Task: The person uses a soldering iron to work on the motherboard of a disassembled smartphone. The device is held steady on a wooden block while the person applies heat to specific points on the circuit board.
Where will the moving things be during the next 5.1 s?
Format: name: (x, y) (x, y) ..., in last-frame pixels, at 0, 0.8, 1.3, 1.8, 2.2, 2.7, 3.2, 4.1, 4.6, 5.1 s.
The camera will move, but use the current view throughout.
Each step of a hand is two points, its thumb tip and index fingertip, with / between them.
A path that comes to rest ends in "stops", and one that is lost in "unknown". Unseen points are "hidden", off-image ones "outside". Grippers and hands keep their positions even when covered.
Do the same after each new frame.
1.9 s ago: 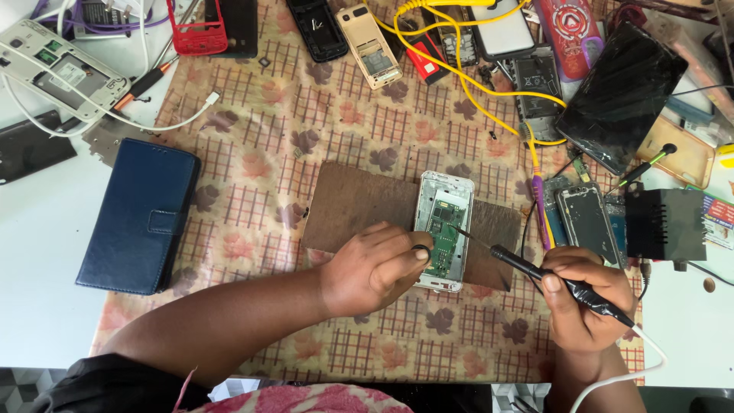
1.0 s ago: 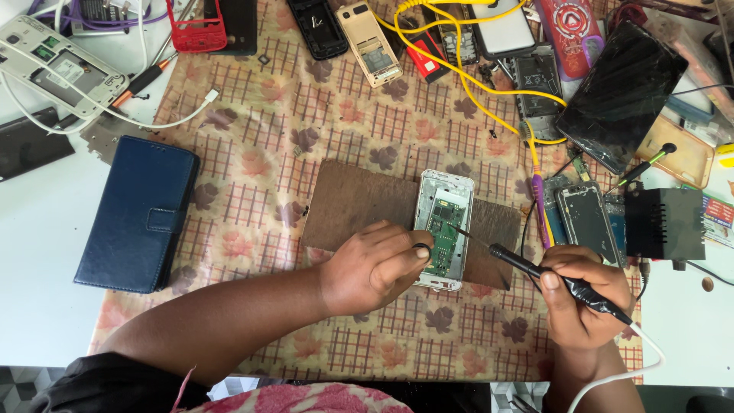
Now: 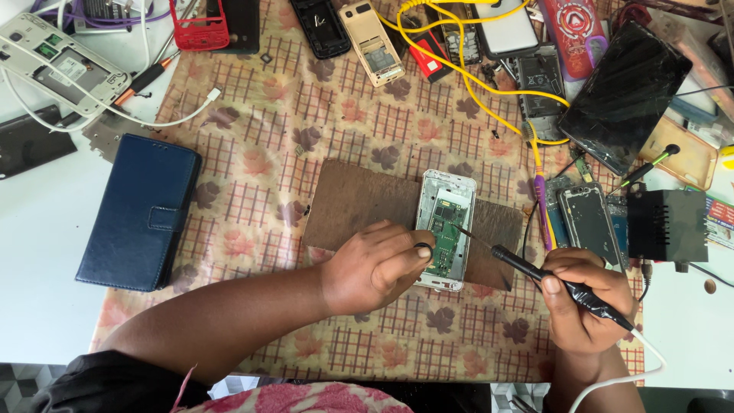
black soldering iron with white cord: (544, 276) (542, 281) (536, 285) (548, 274) (547, 274) (533, 290) (522, 304) (530, 294) (530, 291) (544, 273)
small dark hand tool: (422, 247) (422, 246) (422, 246) (421, 247) (421, 246) (422, 247) (422, 249) (423, 247) (423, 251) (426, 263)
left hand: (426, 265)/(427, 252) (425, 265)/(427, 250) (425, 263)/(426, 250) (424, 263)/(425, 250) (425, 263)/(427, 250) (425, 262)/(428, 251) (424, 264)/(427, 253) (428, 260)/(424, 247) (427, 264)/(421, 253) (422, 275)/(432, 268)
right hand: (549, 278)/(568, 269) (543, 280)/(562, 274) (539, 289)/(555, 283) (553, 275)/(571, 270) (550, 275)/(568, 268) (530, 290)/(547, 282) (507, 306)/(527, 301) (520, 293)/(536, 285) (523, 292)/(541, 282) (545, 275)/(560, 267)

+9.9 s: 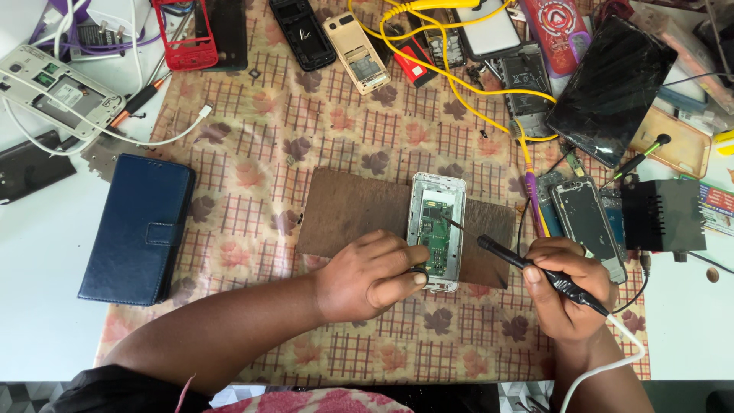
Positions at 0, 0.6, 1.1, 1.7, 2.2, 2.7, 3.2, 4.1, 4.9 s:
right hand: (529, 268)/(547, 259) (526, 268)/(545, 259) (537, 267)/(553, 257) (529, 268)/(546, 259) (523, 272)/(542, 265) (524, 272)/(536, 262) (540, 258)/(555, 250) (517, 277)/(533, 272) (524, 272)/(540, 265)

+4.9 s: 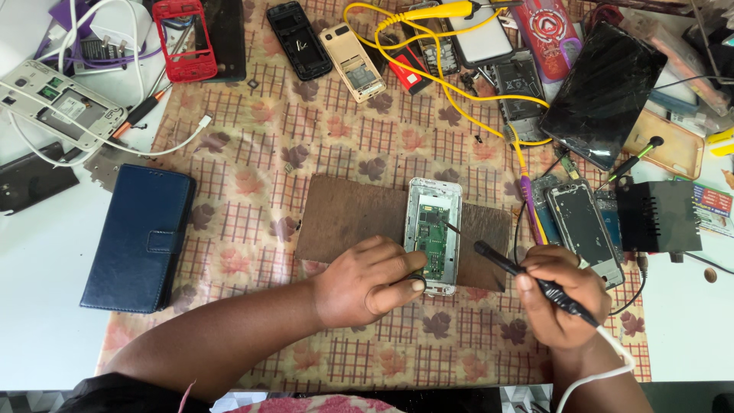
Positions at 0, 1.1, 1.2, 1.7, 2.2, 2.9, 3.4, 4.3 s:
black soldering iron with white cord: (522, 273) (537, 246) (539, 242) (553, 227) (542, 232) (541, 245) (539, 252) (537, 252)
right hand: (520, 274)/(536, 266) (545, 244)/(561, 240) (549, 240)/(562, 239) (577, 223)/(584, 222) (561, 225)/(568, 228) (555, 243)/(568, 244) (550, 253)/(565, 252) (547, 252)/(562, 249)

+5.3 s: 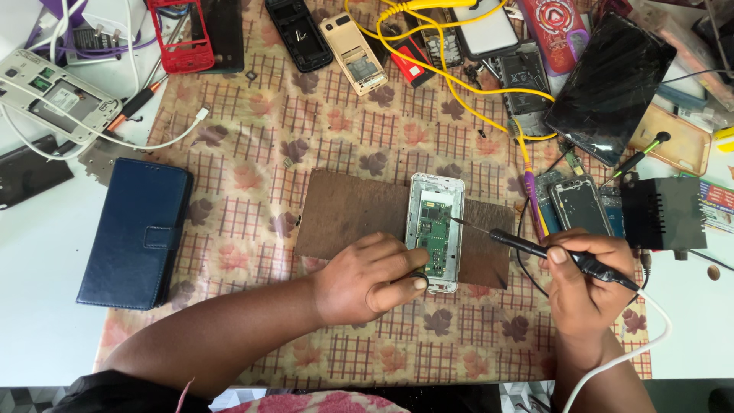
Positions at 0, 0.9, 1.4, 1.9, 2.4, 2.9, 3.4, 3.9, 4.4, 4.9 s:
black soldering iron with white cord: (545, 254) (540, 252) (524, 274) (540, 259) (535, 258) (525, 271) (532, 264) (546, 258) (542, 257) (520, 282)
right hand: (557, 253)/(570, 250) (548, 251)/(565, 245) (523, 276)/(543, 268) (545, 261)/(562, 257) (540, 259)/(559, 253) (525, 272)/(544, 264) (537, 267)/(554, 259) (555, 257)/(569, 256) (548, 256)/(566, 250) (520, 284)/(538, 279)

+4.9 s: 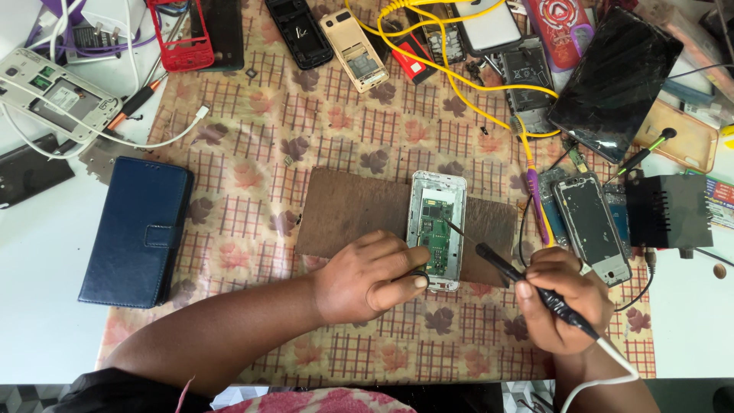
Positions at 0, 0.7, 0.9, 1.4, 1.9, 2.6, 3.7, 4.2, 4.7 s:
black soldering iron with white cord: (523, 280) (546, 261) (545, 261) (542, 259) (524, 281) (541, 264) stops
left hand: (417, 286)/(423, 277) (415, 287)/(421, 278) (416, 288)/(422, 279) (417, 287)/(424, 279) (417, 288)/(424, 280) (416, 289)/(424, 281) (414, 293)/(420, 294) (413, 292)/(422, 293) (415, 295)/(428, 302)
right hand: (523, 282)/(541, 277) (555, 262)/(573, 255) (550, 260)/(570, 254) (549, 259)/(568, 253) (525, 285)/(542, 277) (545, 264)/(563, 258) (540, 264)/(556, 262) (539, 264)/(557, 262) (545, 261)/(562, 257)

